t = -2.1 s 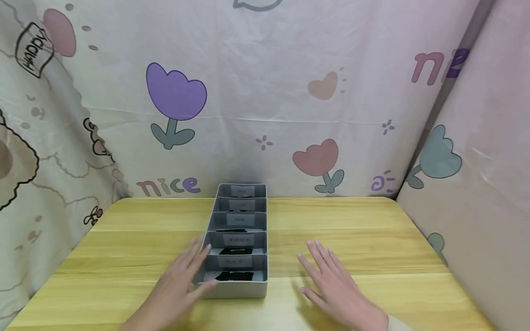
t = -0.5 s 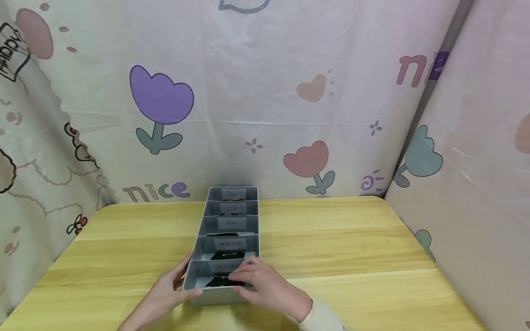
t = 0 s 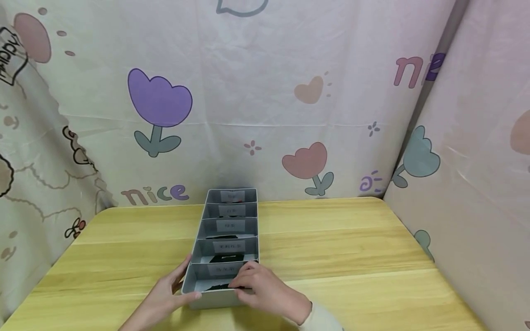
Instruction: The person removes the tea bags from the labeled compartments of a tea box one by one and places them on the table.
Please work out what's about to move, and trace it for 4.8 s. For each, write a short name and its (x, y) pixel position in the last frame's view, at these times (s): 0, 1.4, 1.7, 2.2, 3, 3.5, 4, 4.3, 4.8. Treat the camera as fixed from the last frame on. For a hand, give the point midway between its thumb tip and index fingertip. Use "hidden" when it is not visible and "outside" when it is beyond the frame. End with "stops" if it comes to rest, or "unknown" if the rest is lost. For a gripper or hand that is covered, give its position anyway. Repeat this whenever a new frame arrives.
black tea bag with yellow label: (222, 287) (226, 284) (235, 279) (242, 254) (269, 231) (275, 232) (274, 237) stops
right hand: (226, 294) (228, 282) (236, 270) (246, 239) (272, 216) (277, 219) (276, 223) stops

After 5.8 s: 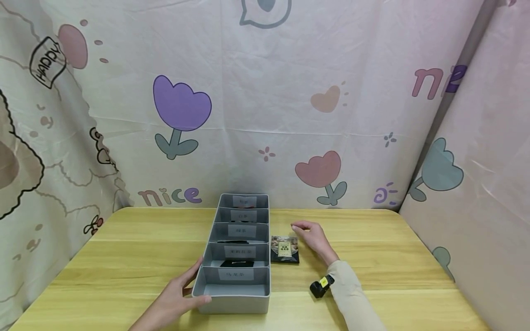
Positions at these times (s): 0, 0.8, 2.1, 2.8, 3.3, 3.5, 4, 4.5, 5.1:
right hand: (287, 228) (287, 231) (258, 246) (233, 265) (231, 269) (232, 272) stops

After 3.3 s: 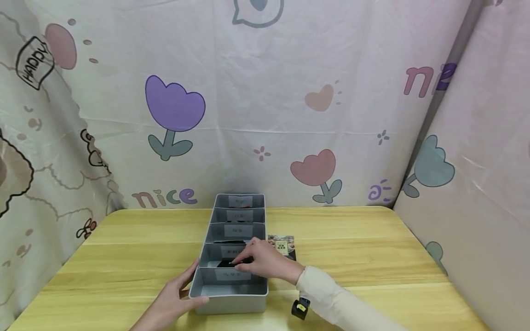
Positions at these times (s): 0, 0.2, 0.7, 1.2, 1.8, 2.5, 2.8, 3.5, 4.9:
black tea bag with teal label: (229, 263) (229, 263) (229, 265) (228, 267) (229, 266) (231, 264) (233, 259) (238, 251) (280, 243)
right hand: (228, 270) (229, 272) (230, 273) (231, 273) (232, 271) (233, 263) (235, 256) (241, 238) (279, 229)

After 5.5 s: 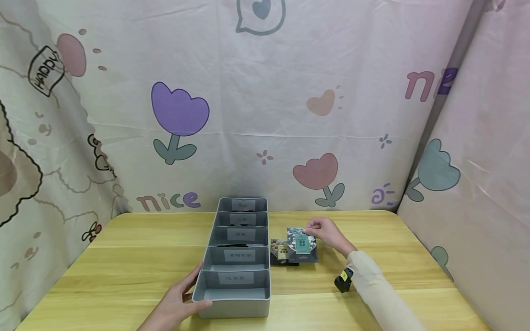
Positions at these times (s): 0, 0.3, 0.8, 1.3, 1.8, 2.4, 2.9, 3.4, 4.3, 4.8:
black tea bag with teal label: (302, 246) (309, 247) (313, 250) stops
right hand: (301, 233) (307, 237) (312, 239) (310, 239) (310, 239) (309, 236) (293, 231) (272, 238) (239, 248) (237, 249)

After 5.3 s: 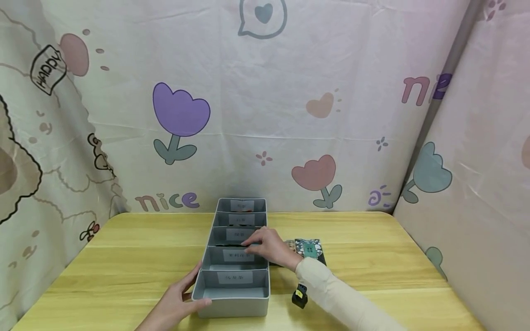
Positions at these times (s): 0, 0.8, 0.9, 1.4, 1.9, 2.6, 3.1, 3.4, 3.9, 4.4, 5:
black tea bag with green label: (234, 246) (236, 245) (235, 245) (237, 242) (241, 237) (252, 232) (266, 233) (277, 235) (297, 240) (311, 248) (332, 248)
right hand: (237, 251) (239, 247) (239, 246) (243, 241) (248, 231) (261, 222) (272, 220) (282, 221) (300, 227) (315, 236) (337, 240)

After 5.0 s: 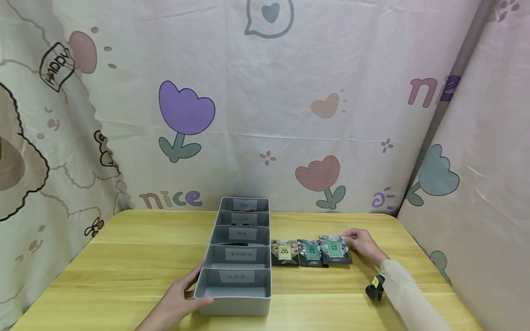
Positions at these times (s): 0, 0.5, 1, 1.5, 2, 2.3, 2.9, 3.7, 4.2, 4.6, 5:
right hand: (339, 241) (344, 243) (344, 245) (343, 242) (345, 240) (344, 234) (303, 238) (250, 240) (240, 243) (235, 249) (235, 252)

